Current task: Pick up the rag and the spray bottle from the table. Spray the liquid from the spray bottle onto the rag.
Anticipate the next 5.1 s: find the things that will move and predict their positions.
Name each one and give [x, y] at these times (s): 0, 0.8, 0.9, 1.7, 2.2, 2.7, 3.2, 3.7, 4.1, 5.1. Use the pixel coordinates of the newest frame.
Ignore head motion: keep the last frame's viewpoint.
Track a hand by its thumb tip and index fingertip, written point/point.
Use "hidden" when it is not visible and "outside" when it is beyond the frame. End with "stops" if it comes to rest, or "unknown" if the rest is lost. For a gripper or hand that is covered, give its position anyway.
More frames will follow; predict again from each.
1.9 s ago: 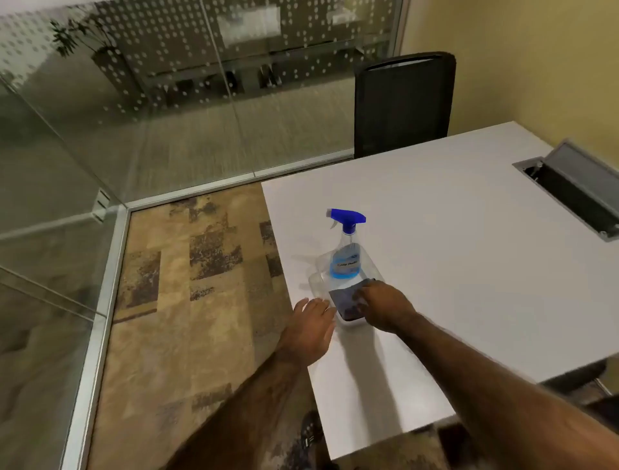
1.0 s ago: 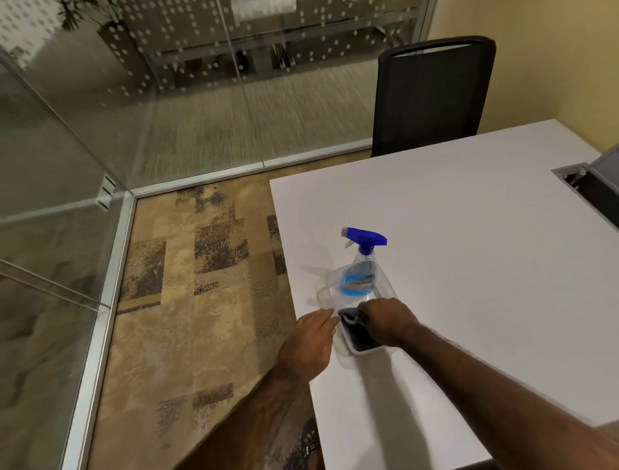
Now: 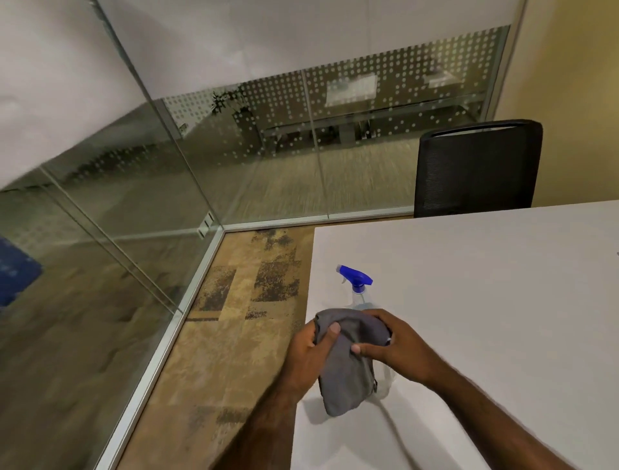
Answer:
gray and green rag: [346, 359] [307, 334] [296, 330] [275, 306] [268, 291] [258, 288] [251, 283] [255, 303] [260, 313] [298, 363]
spray bottle with blue nozzle: [359, 298] [359, 298] [359, 298] [353, 304] [340, 311] [344, 321] [350, 318] [347, 304] [349, 304] [353, 308]
left hand: [340, 320]/[332, 316] [284, 308]/[294, 305] [276, 308]/[286, 302] [258, 285]/[268, 282] [250, 273]/[260, 269] [233, 270]/[244, 265] [217, 268]/[233, 264] [223, 288]/[239, 284] [229, 296]/[245, 291] [262, 336]/[279, 328]
right hand: [350, 344]/[354, 316] [336, 294]/[350, 291] [351, 290]/[372, 286] [335, 279]/[332, 274] [298, 274]/[307, 272] [299, 287]/[309, 286] [312, 294]/[319, 292] [325, 279]/[324, 277] [329, 288]/[327, 275] [333, 371]/[340, 321]

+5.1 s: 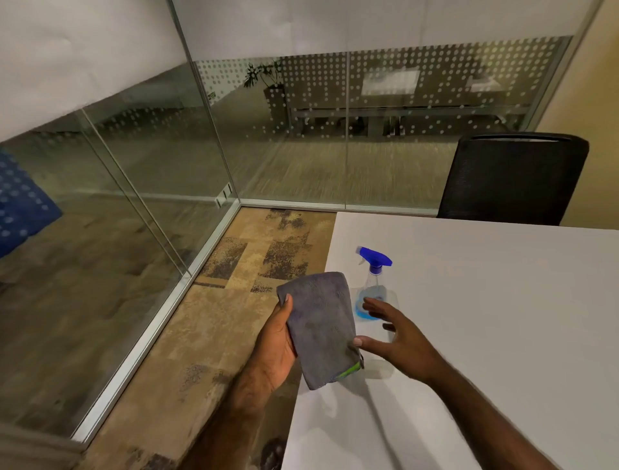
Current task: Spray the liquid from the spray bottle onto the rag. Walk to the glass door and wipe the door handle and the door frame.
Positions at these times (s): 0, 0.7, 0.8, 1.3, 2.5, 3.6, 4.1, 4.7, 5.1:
gray and green rag: [321, 329] [215, 403] [170, 421] outside outside outside outside outside outside
left hand: [291, 297]/[304, 294] [162, 381]/[178, 370] [129, 410]/[128, 389] outside outside outside outside outside outside
right hand: [357, 340]/[365, 298] [212, 377]/[223, 365] [170, 392]/[187, 378] outside outside outside outside outside outside

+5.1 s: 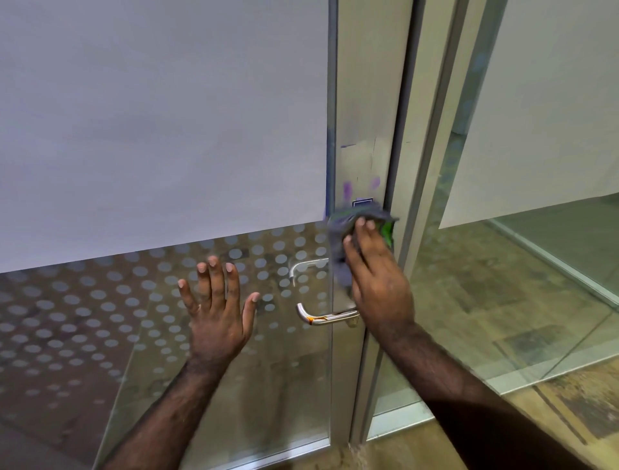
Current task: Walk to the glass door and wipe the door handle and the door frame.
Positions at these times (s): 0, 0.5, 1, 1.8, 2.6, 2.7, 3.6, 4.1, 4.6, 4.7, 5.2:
gray and green rag: [358, 239] [349, 254] [370, 160] [364, 135] [374, 150] [367, 206] [369, 173] [362, 233] [361, 236] [363, 238] [390, 337]
left hand: [251, 290]/[219, 262] [253, 289]/[221, 262] [253, 290]/[220, 262] [252, 289]/[220, 262] [252, 290]/[220, 263] [252, 289]/[220, 262] [252, 290]/[219, 263] [250, 295]/[220, 264] [273, 307]/[261, 280] [285, 310]/[274, 285] [350, 321]/[369, 362]
right hand: [361, 254]/[359, 222] [355, 273]/[348, 244] [360, 191]/[365, 160] [347, 171]/[360, 138] [362, 183]/[370, 152] [360, 224]/[366, 196] [358, 202]/[367, 169] [358, 250]/[371, 202] [372, 261]/[377, 238] [370, 262]/[375, 244] [378, 348]/[398, 321]

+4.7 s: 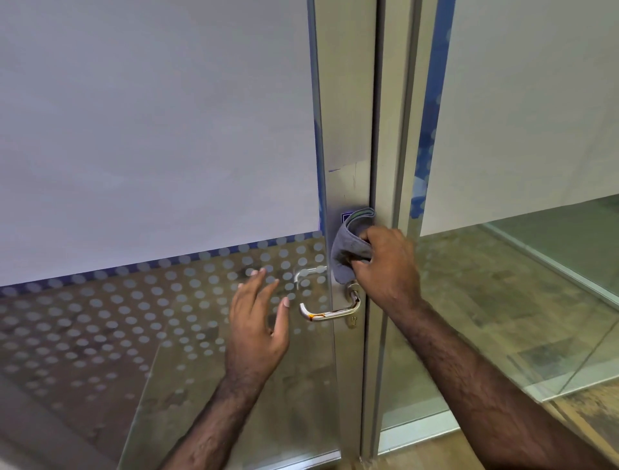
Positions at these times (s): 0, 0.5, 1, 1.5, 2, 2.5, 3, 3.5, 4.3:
gray and green rag: [351, 244] [371, 322] [394, 373] [430, 404] [421, 413] [400, 422] [398, 383] [404, 347] [350, 297]
left hand: [286, 303]/[278, 284] [337, 307]/[357, 346] [366, 347]/[343, 323] [412, 395]/[382, 341] [403, 415]/[382, 353] [376, 414]/[371, 401] [367, 363]/[373, 362] [350, 358]/[341, 349] [256, 308]/[236, 280]
right hand: [358, 264]/[362, 248] [361, 331]/[378, 309] [414, 377]/[410, 353] [451, 375]/[432, 357] [451, 429]/[446, 356] [432, 409]/[434, 396] [457, 347]/[400, 349] [411, 329]/[398, 314] [347, 318]/[356, 279]

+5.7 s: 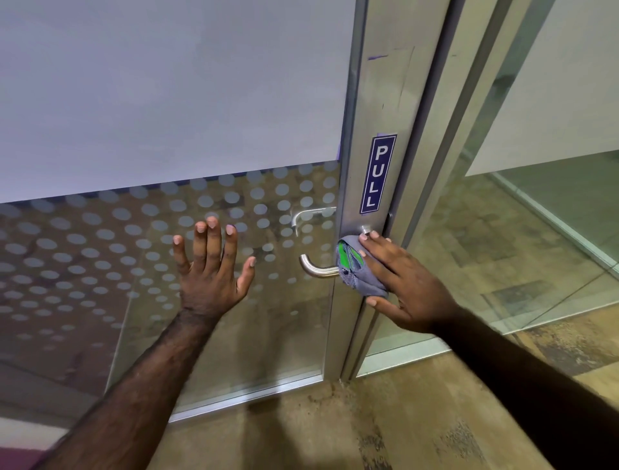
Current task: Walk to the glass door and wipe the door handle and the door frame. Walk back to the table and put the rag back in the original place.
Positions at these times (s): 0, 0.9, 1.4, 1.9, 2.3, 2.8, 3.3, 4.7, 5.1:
gray and green rag: [360, 266] [330, 272] [344, 267] [331, 267] [373, 260] [322, 264] [385, 263] outside outside
left hand: [247, 252]/[220, 222] [245, 252]/[219, 222] [246, 252]/[219, 222] [245, 252]/[218, 223] [247, 252]/[220, 223] [246, 253]/[219, 222] [246, 254]/[218, 222] [536, 426]/[540, 419] outside
right hand: [365, 289]/[361, 244] [313, 293]/[317, 255] [327, 278]/[320, 255] [331, 280]/[311, 258] [385, 265]/[368, 244] [305, 277]/[298, 248] [401, 275]/[391, 245] outside/[569, 460] outside

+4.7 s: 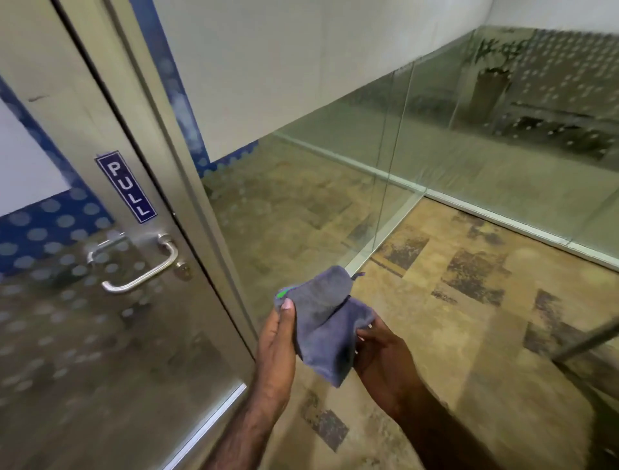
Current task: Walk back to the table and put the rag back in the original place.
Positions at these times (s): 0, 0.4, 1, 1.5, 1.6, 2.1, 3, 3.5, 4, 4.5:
gray and green rag: [326, 322] [439, 400] outside outside outside outside outside outside outside outside
left hand: [291, 299]/[307, 296] [410, 330]/[424, 331] outside outside outside outside outside outside outside outside
right hand: [356, 331]/[345, 310] [469, 380]/[445, 368] outside outside outside outside outside outside outside outside

